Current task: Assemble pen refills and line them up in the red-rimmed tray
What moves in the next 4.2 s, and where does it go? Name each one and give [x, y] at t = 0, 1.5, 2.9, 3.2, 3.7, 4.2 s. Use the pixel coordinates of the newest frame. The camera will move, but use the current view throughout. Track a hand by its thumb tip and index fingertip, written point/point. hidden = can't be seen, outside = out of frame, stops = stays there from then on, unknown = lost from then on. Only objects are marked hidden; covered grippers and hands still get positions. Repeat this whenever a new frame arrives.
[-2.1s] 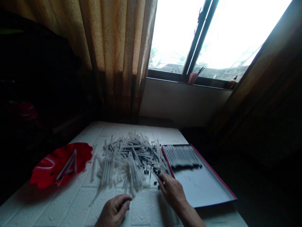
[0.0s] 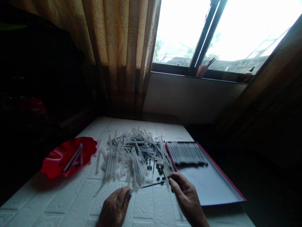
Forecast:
right hand: [169, 178]/[167, 179] [154, 164]/[152, 156] [156, 164]/[153, 162] [152, 162]/[149, 162] [151, 161]/[148, 162] [149, 176]/[148, 176]

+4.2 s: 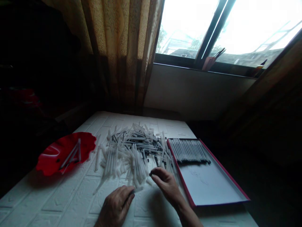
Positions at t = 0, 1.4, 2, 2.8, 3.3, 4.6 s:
translucent pen barrel: [133, 191] [138, 198] stops
small black end plug: [151, 174] [149, 196] stops
left hand: [134, 197]/[137, 190] [137, 201]/[141, 193] [136, 202]/[141, 195] stops
right hand: [151, 174]/[150, 174] [150, 199]/[148, 195] [150, 195]/[149, 202] [151, 199]/[147, 199] [151, 196]/[148, 201] [151, 200]/[149, 203]

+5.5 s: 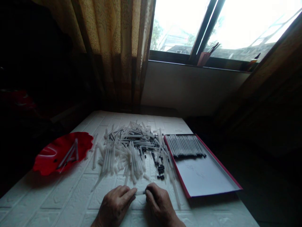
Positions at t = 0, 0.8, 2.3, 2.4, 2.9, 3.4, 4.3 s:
translucent pen barrel: [135, 194] [140, 190] [144, 188] [145, 188] [152, 181] [150, 181] [149, 180]
pile of translucent pen barrels: [122, 160] [122, 160] [122, 158] [124, 157] [129, 159] [126, 160] [126, 160]
left hand: [134, 197]/[137, 191] [132, 196]/[133, 191] [119, 163]/[114, 152] [125, 163]/[120, 152] [131, 166]/[135, 152] [121, 178]/[124, 166] [118, 159]/[123, 158]
right hand: [147, 191]/[146, 198] [151, 184]/[150, 195] [146, 190]/[143, 192] [146, 190]/[143, 192] [153, 183]/[149, 181] [152, 184]/[147, 181] [151, 184]/[147, 183]

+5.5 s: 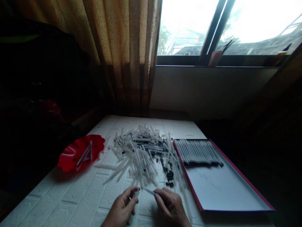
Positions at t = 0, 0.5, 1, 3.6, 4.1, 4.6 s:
translucent pen barrel: [154, 193] [151, 197] [149, 209] [197, 154] hidden hidden
clear pen cap: [137, 192] [137, 196] [139, 209] hidden hidden hidden
left hand: [141, 196]/[140, 189] [139, 197]/[139, 194] [139, 215]/[143, 220] unknown
right hand: [157, 194]/[153, 197] [155, 199]/[152, 203] [155, 210]/[156, 216] [197, 150]/[194, 149] [188, 166]/[185, 169] [196, 172]/[191, 173]

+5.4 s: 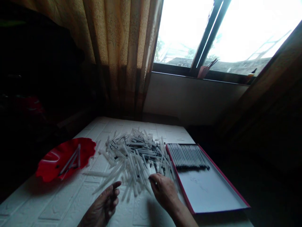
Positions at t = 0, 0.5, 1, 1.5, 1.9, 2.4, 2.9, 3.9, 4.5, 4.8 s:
translucent pen barrel: hidden hidden [162, 161] [145, 193] [125, 199] [120, 191] [119, 190] [120, 187] [123, 193] [121, 191]
thin black ink refill: hidden hidden hidden hidden hidden hidden hidden [151, 187] [139, 193] [122, 191]
left hand: [117, 189]/[117, 183] [117, 189]/[118, 183] [117, 188]/[118, 184] [118, 193]/[123, 188] [117, 196]/[122, 195] [115, 188]/[117, 188] [116, 190]/[118, 188] [114, 185]/[114, 185] [116, 193]/[120, 190] [114, 191]/[117, 188]
right hand: [153, 180]/[150, 182] [160, 166]/[161, 166] [159, 164]/[161, 160] [150, 197]/[146, 196] [141, 193]/[135, 196] [159, 154]/[159, 153] [158, 153]/[159, 152] [169, 189]/[166, 190] [157, 192]/[153, 194] [145, 198]/[141, 184]

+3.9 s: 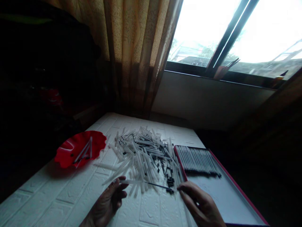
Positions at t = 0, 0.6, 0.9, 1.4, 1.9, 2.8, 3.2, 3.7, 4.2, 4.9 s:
translucent pen barrel: [128, 182] [132, 188] [130, 186] [128, 182] [128, 183] [135, 190] [135, 191] [135, 191] stops
thin black ink refill: [160, 186] [148, 190] [131, 186] hidden hidden hidden hidden hidden hidden hidden
small black end plug: hidden hidden hidden hidden [158, 164] [154, 196] [154, 196] [153, 196] [153, 198] [153, 199]
left hand: [123, 179]/[122, 179] [126, 187]/[129, 184] [124, 184]/[126, 182] [122, 181]/[122, 180] [124, 181]/[123, 181] [127, 188]/[130, 186] [128, 189]/[131, 187] [129, 188]/[132, 187] [129, 189]/[132, 188] [130, 190]/[132, 189]
right hand: [180, 191]/[176, 192] [167, 192]/[163, 193] [154, 196]/[151, 182] [164, 166]/[158, 163] [159, 164]/[158, 166] [155, 197]/[152, 194] [153, 199]/[152, 195] [153, 200]/[152, 196] [154, 201]/[149, 196] [154, 194]/[152, 203]

